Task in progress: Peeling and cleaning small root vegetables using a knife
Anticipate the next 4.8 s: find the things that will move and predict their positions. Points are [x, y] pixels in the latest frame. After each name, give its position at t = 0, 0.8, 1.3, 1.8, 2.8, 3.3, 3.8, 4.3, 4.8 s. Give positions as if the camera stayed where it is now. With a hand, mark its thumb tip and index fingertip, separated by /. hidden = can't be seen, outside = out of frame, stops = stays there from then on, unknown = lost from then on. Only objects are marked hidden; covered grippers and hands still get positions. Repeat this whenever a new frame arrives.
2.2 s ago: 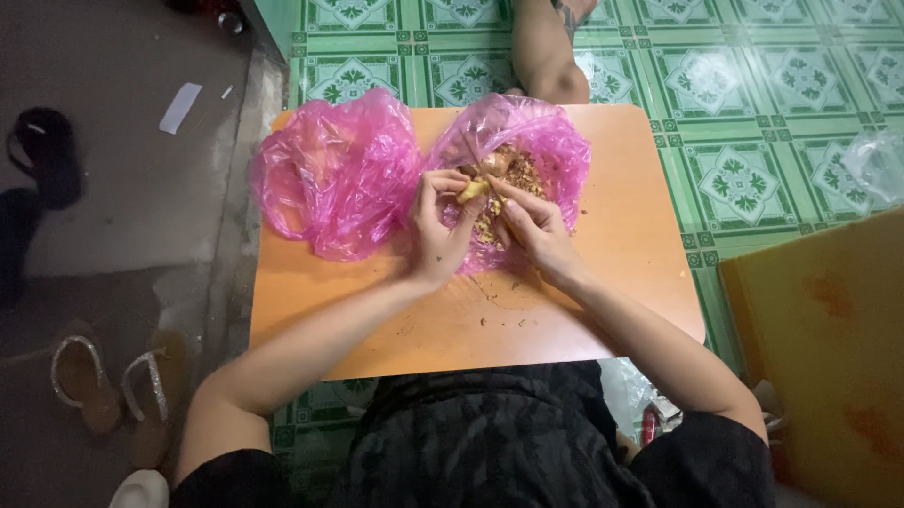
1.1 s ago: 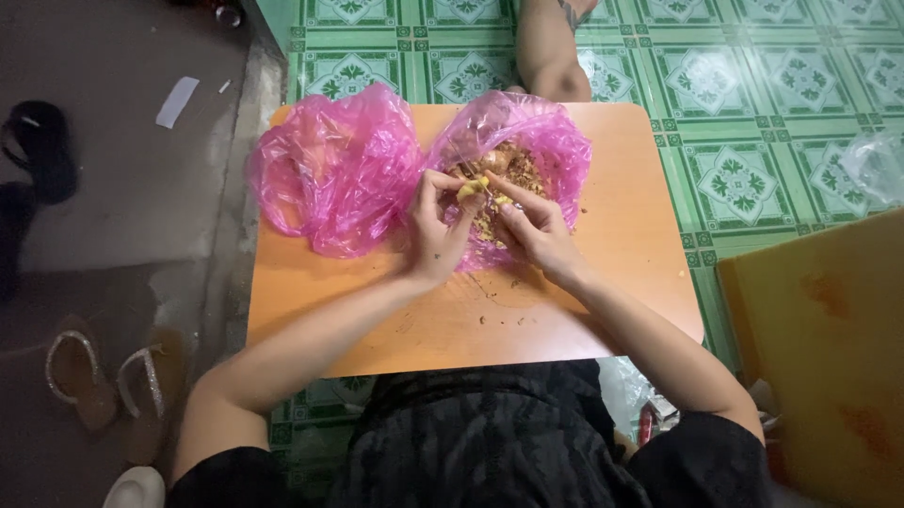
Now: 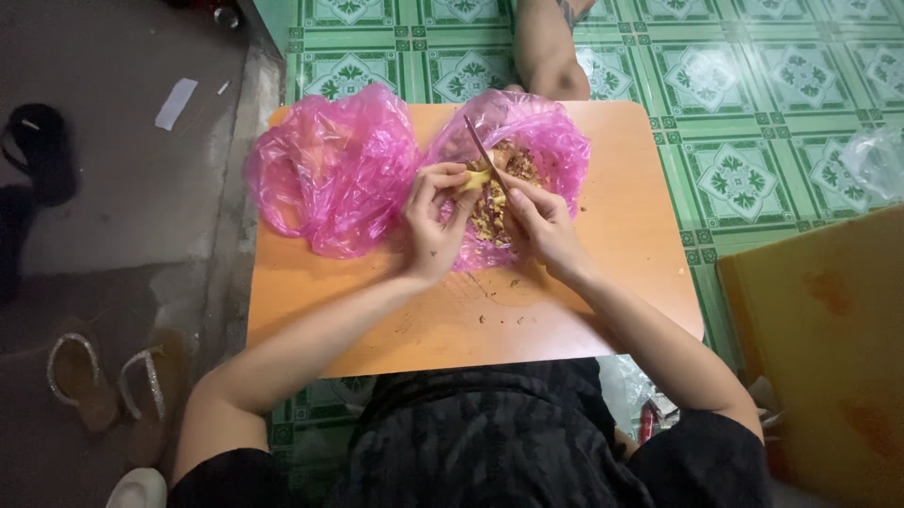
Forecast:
left hand: [483, 183]/[470, 177] [488, 188]/[469, 184] [490, 189]/[471, 185] [493, 191]/[472, 191] stops

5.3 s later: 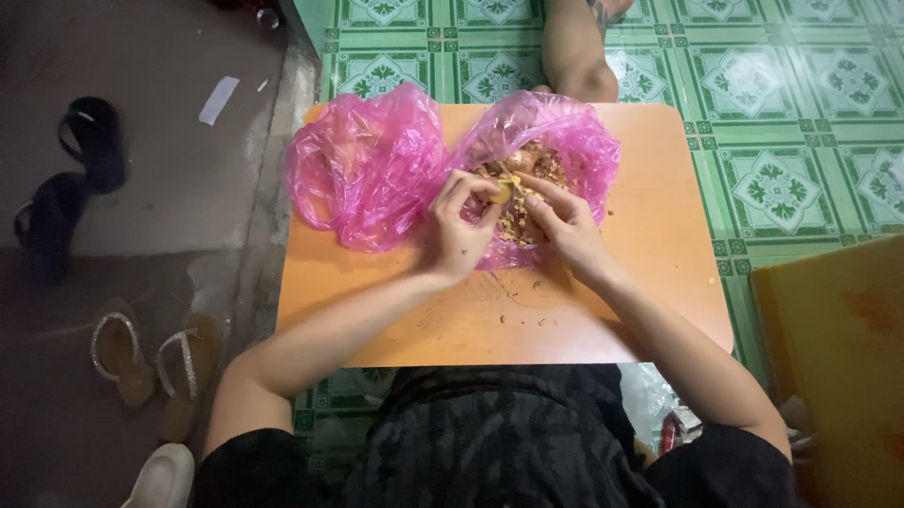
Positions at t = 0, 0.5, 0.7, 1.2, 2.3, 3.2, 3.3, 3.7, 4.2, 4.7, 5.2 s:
yellow-handled knife: [514, 186] [522, 183] [525, 182] [519, 186] [520, 187] [516, 187] [518, 187] [519, 185] [527, 180] stops
left hand: [505, 196]/[501, 194] [506, 199]/[501, 193] [513, 197]/[507, 193] [512, 191]/[497, 176] [516, 187]/[500, 174] [513, 190]/[497, 175] [513, 190]/[498, 175] [512, 189]/[497, 177] [512, 192]/[500, 182] [518, 197]/[501, 185] [518, 200]/[501, 190]

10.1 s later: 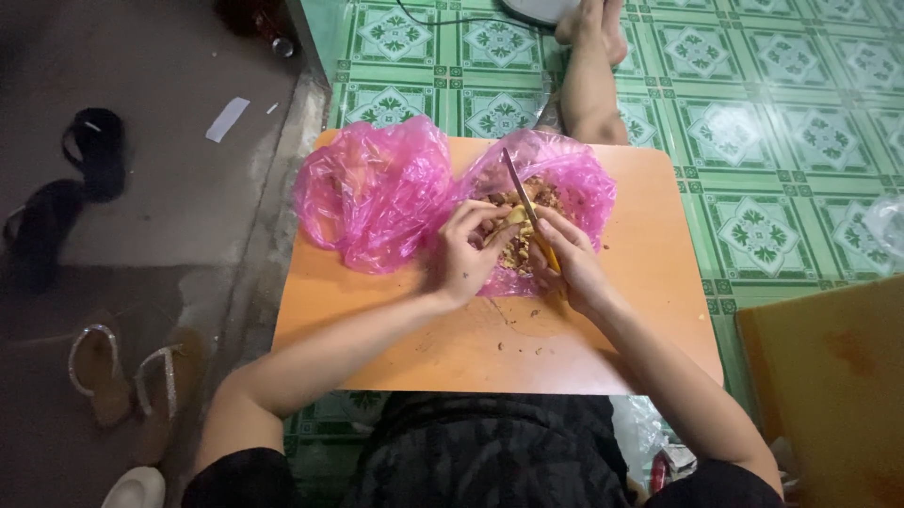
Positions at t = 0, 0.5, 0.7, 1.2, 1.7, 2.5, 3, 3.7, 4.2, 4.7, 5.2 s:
left hand: [520, 225]/[510, 212] [520, 223]/[509, 210] [521, 223]/[509, 209] [510, 222]/[505, 209] [517, 219]/[507, 202] [515, 217]/[501, 207] [513, 215]/[503, 208] [501, 213]/[503, 206] [507, 214]/[506, 204] [515, 215]/[509, 203] [515, 215]/[510, 205]

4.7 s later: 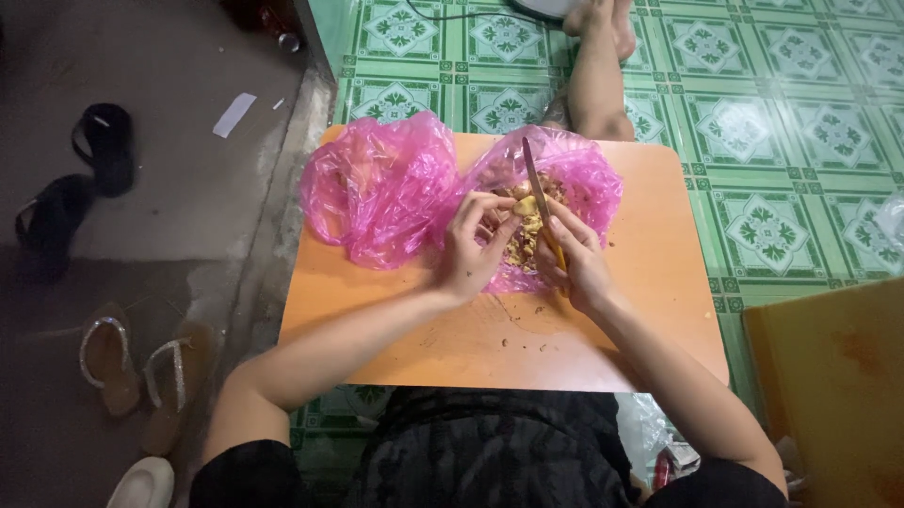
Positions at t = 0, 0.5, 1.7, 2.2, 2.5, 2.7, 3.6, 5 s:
small peeled ginger piece: [525, 206] [524, 207] [515, 206] [510, 206] [508, 204] [507, 203] [510, 207] [516, 213]
left hand: [520, 212]/[514, 201] [520, 213]/[515, 202] [507, 208]/[504, 204] [501, 208]/[503, 205] [502, 207]/[502, 202] [501, 206]/[500, 200] [519, 214]/[510, 203] [519, 222]/[515, 208]
right hand: [553, 219]/[540, 190] [552, 220]/[538, 191] [552, 221]/[531, 198] [558, 218]/[530, 199] [548, 222]/[532, 195] [542, 228]/[531, 194] stops

